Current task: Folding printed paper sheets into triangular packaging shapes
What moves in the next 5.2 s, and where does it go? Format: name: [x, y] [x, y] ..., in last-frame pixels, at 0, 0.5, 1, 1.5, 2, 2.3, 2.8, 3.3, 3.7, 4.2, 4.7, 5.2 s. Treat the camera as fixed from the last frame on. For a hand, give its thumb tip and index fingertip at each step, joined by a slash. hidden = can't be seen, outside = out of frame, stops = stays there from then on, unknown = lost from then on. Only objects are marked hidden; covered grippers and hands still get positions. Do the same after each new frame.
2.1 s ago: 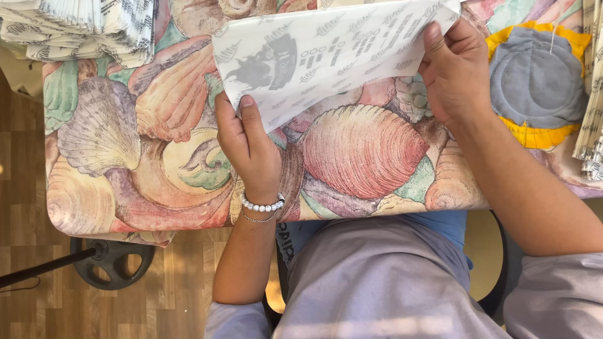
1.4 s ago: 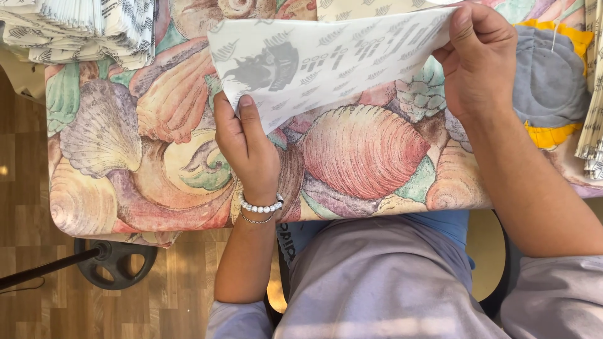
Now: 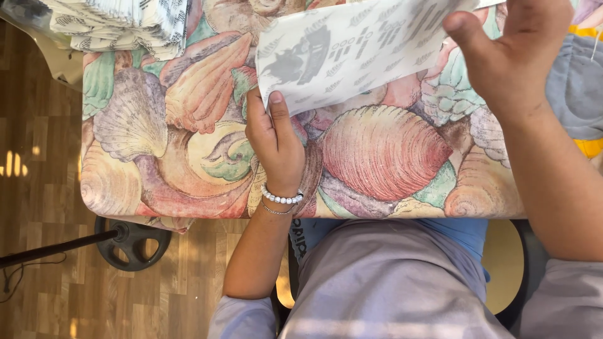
white leaf-printed paper sheet: [356, 49] [342, 51] [376, 151] [379, 149] [373, 152] [372, 147] [368, 151] [366, 151] [368, 155] [379, 149] stops
left hand: [272, 97]/[278, 90] [271, 100]/[279, 95] [288, 135]/[273, 104] [307, 109]/[308, 109] [301, 109]/[304, 104] [296, 113]/[304, 104] [301, 113]/[301, 110] [298, 113]/[292, 122] [280, 117]/[280, 117] [315, 129]/[325, 103] [328, 139]/[327, 105] [328, 148]/[327, 106]

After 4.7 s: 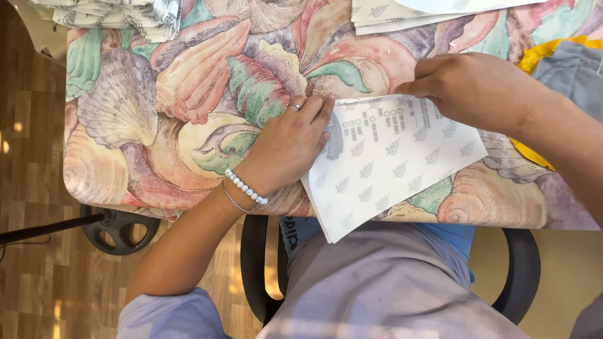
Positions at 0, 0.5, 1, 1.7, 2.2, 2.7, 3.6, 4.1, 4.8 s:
left hand: [329, 135]/[330, 99] [329, 144]/[330, 100] [328, 145]/[336, 97] [320, 131]/[337, 94] [341, 142]/[342, 99] [347, 142]/[359, 95] [357, 146]/[365, 94] [334, 138]/[336, 99] [345, 135]/[351, 96]
right hand: [450, 87]/[395, 93] [468, 89]/[421, 88] [472, 97]/[423, 88] [465, 100]/[415, 88] [455, 102]/[405, 94] [453, 105]/[398, 94] [481, 79]/[497, 98] [468, 113]/[448, 92] [465, 109]/[437, 90]

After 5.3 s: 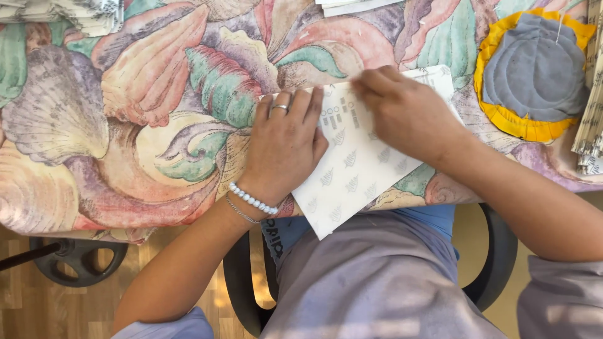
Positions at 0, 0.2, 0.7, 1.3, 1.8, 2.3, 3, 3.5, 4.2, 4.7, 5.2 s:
white leaf-printed paper sheet: [358, 141] [360, 139] [382, 123] [394, 6] [387, 26] [401, 113] [407, 86] [428, 143] [412, 89] [428, 105] [418, 109]
left hand: [320, 129]/[320, 87] [327, 119]/[320, 97] [360, 93]/[357, 88] [321, 66]/[316, 51] [343, 130]/[341, 96] [321, 98]/[321, 87] [306, 95]/[316, 88] [314, 159]/[327, 140] [345, 103]/[327, 81] [336, 109]/[337, 111] [343, 157]/[340, 136]
right hand: [382, 99]/[357, 79] [447, 97]/[421, 70] [467, 48]/outside [397, 57]/[412, 38] [428, 65]/[426, 8] [405, 78]/[366, 66] [360, 164]/[349, 153] [359, 189]/[355, 162] [359, 172]/[352, 154] [364, 175]/[354, 159] [366, 180]/[361, 166]

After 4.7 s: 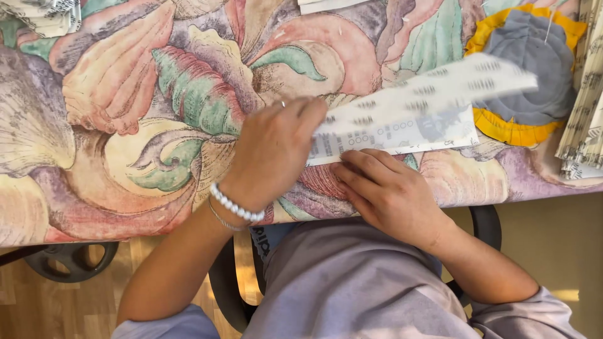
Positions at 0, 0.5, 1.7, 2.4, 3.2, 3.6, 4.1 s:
white leaf-printed paper sheet: [410, 113] [399, 117] [387, 117] [387, 108] [396, 142] [384, 114] [378, 115]
left hand: [315, 115]/[316, 117] [322, 165]/[320, 142] [304, 157]/[307, 156] [305, 159]/[305, 153] [294, 171]/[307, 158] [296, 174]/[301, 160] [293, 179]/[303, 163]
right hand: [343, 185]/[334, 167] [345, 190]/[341, 176] [356, 155]/[340, 140] [352, 142]/[345, 133] [348, 172]/[346, 168] [352, 159]/[344, 153] [364, 161]/[354, 151]

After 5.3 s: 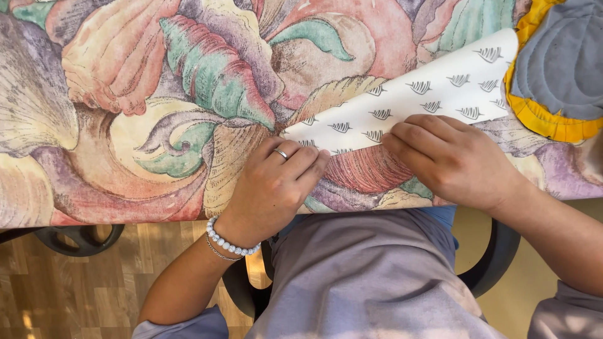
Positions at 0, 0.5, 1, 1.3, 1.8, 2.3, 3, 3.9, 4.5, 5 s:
right hand: [398, 148]/[386, 138] [410, 141]/[397, 133] [451, 134]/[441, 124] [409, 144]/[405, 135] [383, 146]/[381, 139] [394, 143]/[389, 137] [444, 132]/[426, 126] [476, 121]/[456, 115] [391, 145]/[380, 140] [419, 135]/[404, 133]

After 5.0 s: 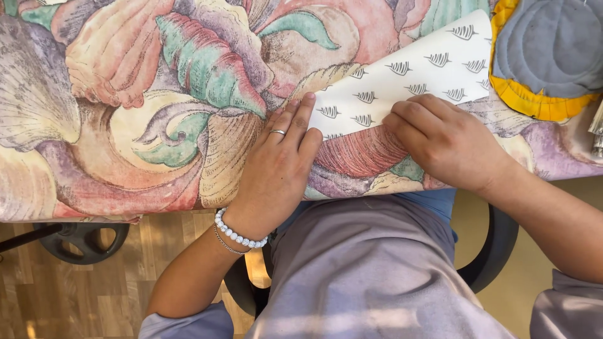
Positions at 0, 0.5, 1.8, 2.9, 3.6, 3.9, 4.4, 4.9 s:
white leaf-printed paper sheet: [396, 85] [404, 82] [377, 91] [390, 81] [362, 91] [362, 93] [428, 140] outside
left hand: [307, 146]/[312, 142] [317, 150]/[319, 133] [349, 139]/[352, 141] [325, 139]/[340, 120] [323, 137]/[339, 121] [337, 130]/[344, 95] [425, 130]/[394, 144] outside
right hand: [404, 119]/[390, 118] [341, 116]/[328, 98] [458, 106]/[441, 102] [355, 112]/[352, 73] [363, 74]/[364, 56] [364, 66]/[375, 60] [565, 113]/[562, 121] outside

